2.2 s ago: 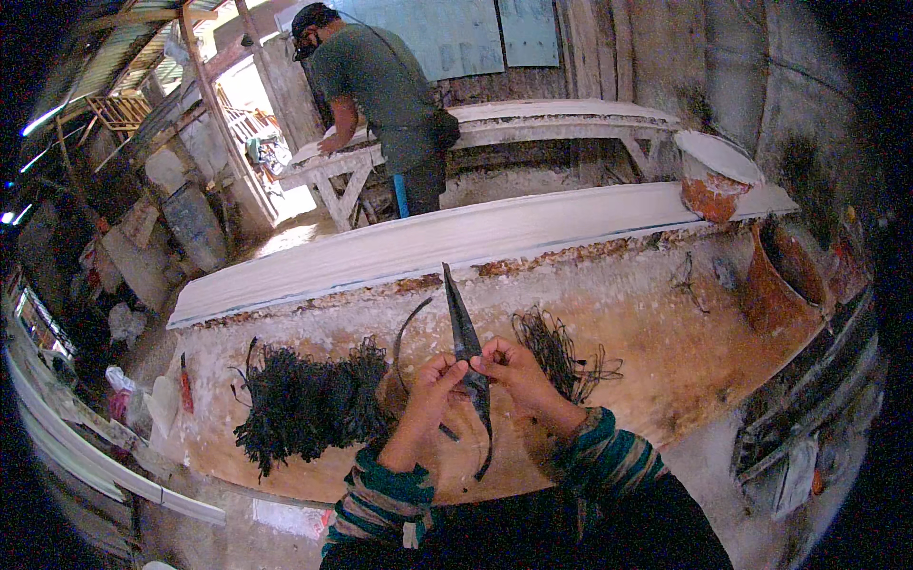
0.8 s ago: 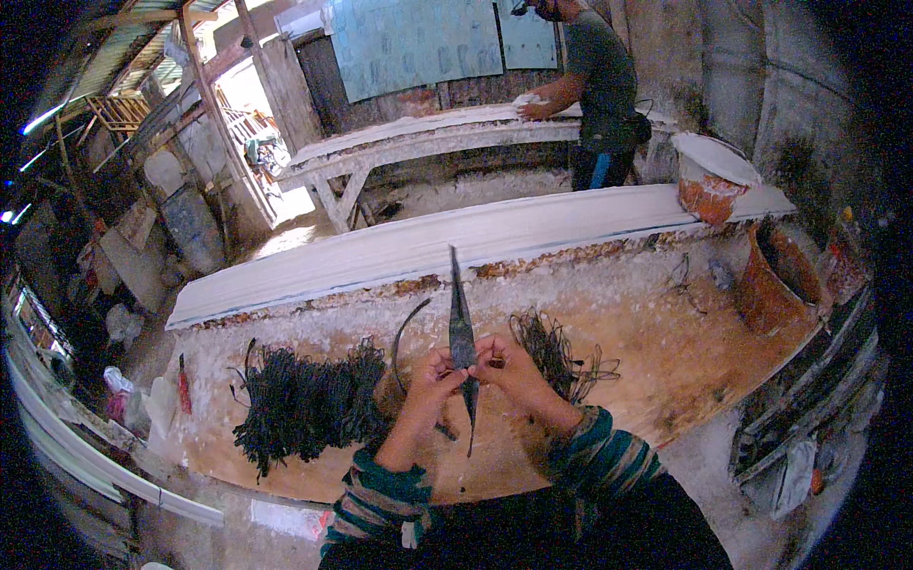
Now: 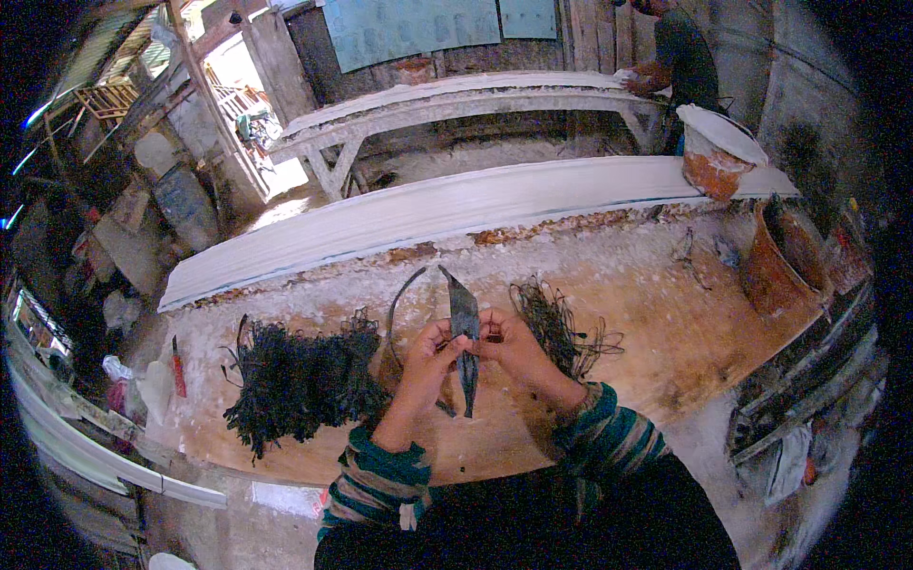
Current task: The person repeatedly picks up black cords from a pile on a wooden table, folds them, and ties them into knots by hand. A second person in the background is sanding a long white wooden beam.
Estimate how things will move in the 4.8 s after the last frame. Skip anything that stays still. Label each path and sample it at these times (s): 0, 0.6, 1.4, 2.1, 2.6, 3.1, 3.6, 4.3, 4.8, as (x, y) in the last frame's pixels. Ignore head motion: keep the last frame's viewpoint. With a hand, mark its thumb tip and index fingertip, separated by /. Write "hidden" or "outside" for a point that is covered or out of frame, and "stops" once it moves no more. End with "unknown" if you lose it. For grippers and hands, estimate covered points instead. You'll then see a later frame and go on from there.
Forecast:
wide black strip: (465, 336) (468, 333) (462, 329) (448, 328) (458, 318) (457, 316) (456, 314) (471, 359) (474, 357)
left hand: (463, 339)/(463, 327) (460, 343)/(458, 329) (458, 340)/(457, 326) (446, 336)/(441, 323) (459, 340)/(459, 327) (460, 346)/(459, 325) (457, 343)/(457, 324) (449, 330)/(455, 325) (476, 358)/(477, 359)
right hand: (467, 347)/(470, 331) (470, 345)/(472, 326) (466, 344)/(471, 333) (459, 361)/(457, 340) (467, 351)/(465, 330) (468, 344)/(469, 324) (470, 340)/(471, 321) (464, 352)/(475, 354) (480, 326)/(479, 326)

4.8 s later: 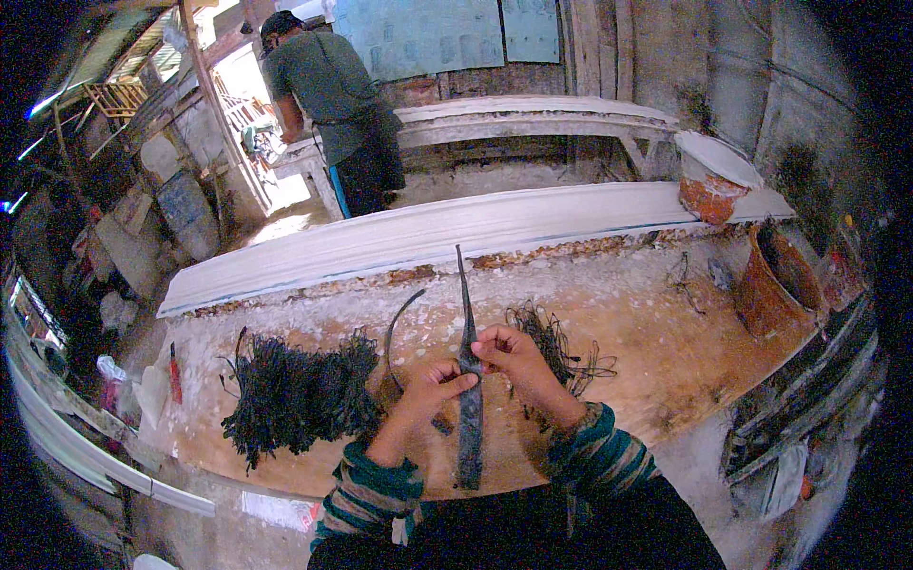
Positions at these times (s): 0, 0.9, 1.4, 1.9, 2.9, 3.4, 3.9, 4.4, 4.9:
wide black strip: (469, 378) (465, 387) (467, 387) (468, 387) (461, 389) (465, 391) (458, 384) (472, 403) (472, 406)
left hand: (472, 378)/(473, 379) (461, 368)/(466, 368) (464, 370)/(462, 373) (465, 371)/(462, 374) (460, 371)/(458, 373) (463, 376)/(461, 377) (456, 363)/(454, 368) stops
right hand: (476, 347)/(475, 348) (467, 367)/(467, 361) (468, 359)/(477, 362) (470, 362)/(474, 354) (468, 363)/(468, 360) (470, 363)/(468, 356) (471, 356)/(477, 356) (462, 369)/(467, 364) (461, 365)/(466, 365)

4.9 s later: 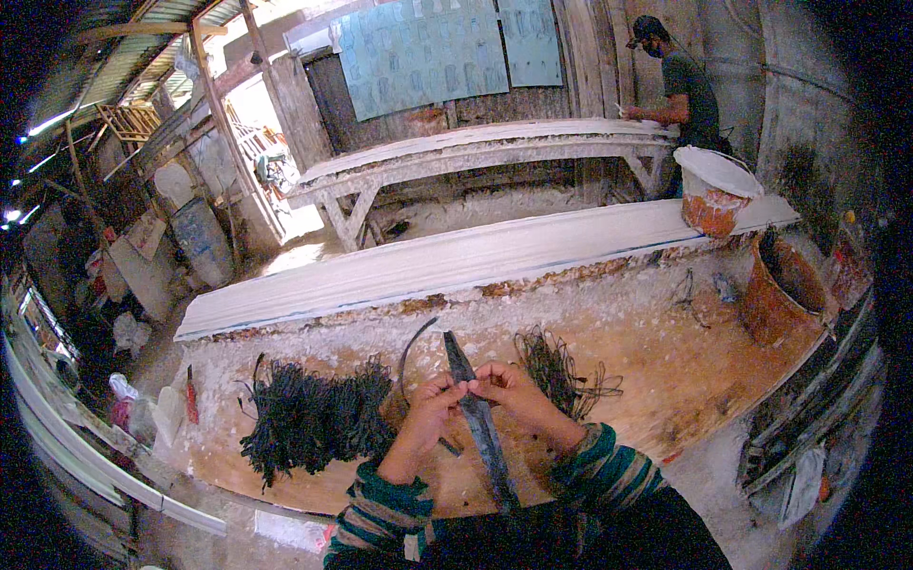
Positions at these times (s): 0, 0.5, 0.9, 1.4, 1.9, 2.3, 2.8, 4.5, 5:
wide black strip: (482, 427) (481, 426) (487, 433) (495, 434) (491, 430) (489, 425) (484, 415) (472, 403) (472, 395)
left hand: (464, 384)/(466, 390) (463, 382)/(469, 387) (460, 380)/(466, 382) (455, 378)/(463, 384) (456, 378)/(461, 384) (476, 392)/(480, 392) (483, 399)/(486, 394) (474, 391)/(476, 389) (472, 390)/(473, 386)
right hand: (471, 388)/(476, 389) (479, 381)/(484, 385) (472, 395)/(481, 398) (476, 386)/(480, 390) (478, 383)/(481, 386) (481, 375)/(484, 380) (486, 369)/(487, 373) (480, 386)/(479, 382) (481, 386)/(482, 386)

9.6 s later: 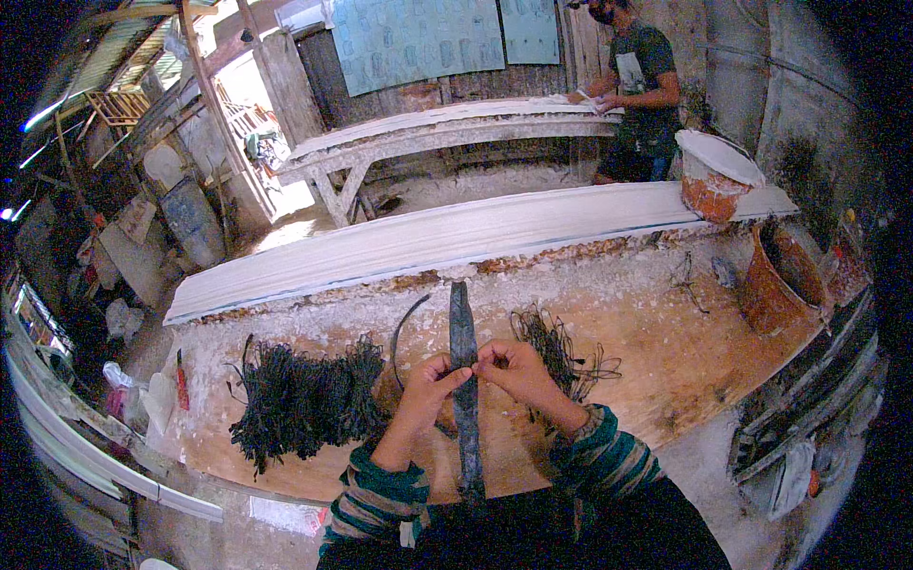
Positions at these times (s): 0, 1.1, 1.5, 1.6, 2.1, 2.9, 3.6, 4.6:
wide black strip: (466, 388) (474, 398) (408, 380) (343, 393) (186, 519) (464, 382) (472, 390) (300, 382)
narrow black strip: hidden hidden (466, 359) (486, 363) (483, 407) stops
left hand: (468, 370)/(466, 372) (467, 376)/(473, 365) (375, 359)/(385, 352) (315, 374)/(327, 368) (116, 470)/(126, 476) (473, 360)/(470, 359) (474, 366)/(476, 365) (253, 370)/(263, 361)

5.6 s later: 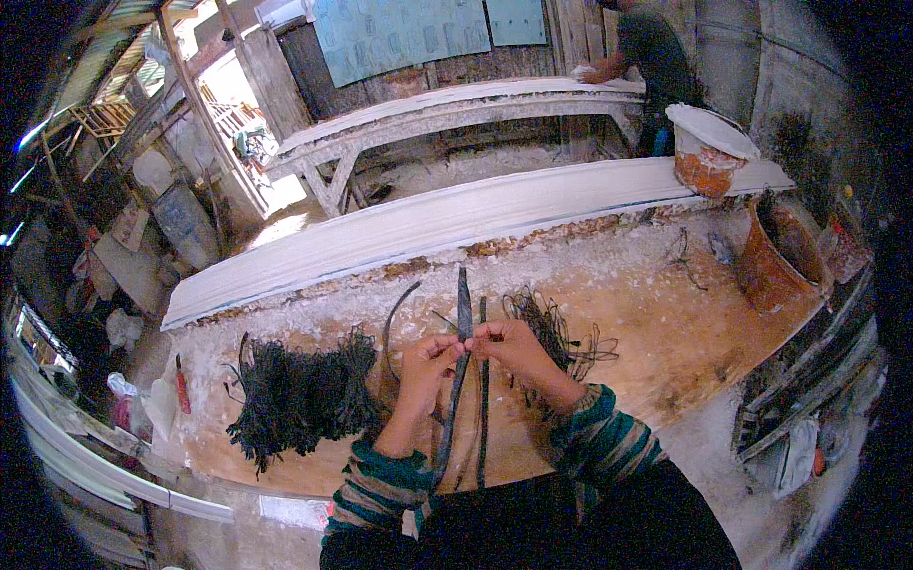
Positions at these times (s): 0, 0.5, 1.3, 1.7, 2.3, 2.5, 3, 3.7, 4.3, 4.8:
wide black strip: (461, 365) (464, 365) (466, 368) (471, 369) (460, 360) (368, 399) (186, 473) (432, 331) (477, 308) (444, 279)
narrow black strip: hidden hidden hidden hidden hidden (464, 362) (490, 386) (490, 396) stops
left hand: (460, 347)/(461, 343) (460, 349)/(459, 346) (462, 352)/(461, 353) (459, 351)/(465, 349) (441, 351)/(447, 349) (330, 370)/(340, 356) (119, 465)/(120, 463) (430, 335)/(431, 328) (433, 338)/(433, 330) (448, 333)/(450, 330)
right hand: (471, 341)/(474, 348) (476, 346)/(476, 346) (472, 353)/(481, 351) (472, 351)/(480, 351) (467, 355)/(477, 353) (474, 360)/(483, 353) (478, 352)/(483, 346) (496, 312)/(477, 324) (591, 264)/(590, 245) (509, 311)/(501, 302)

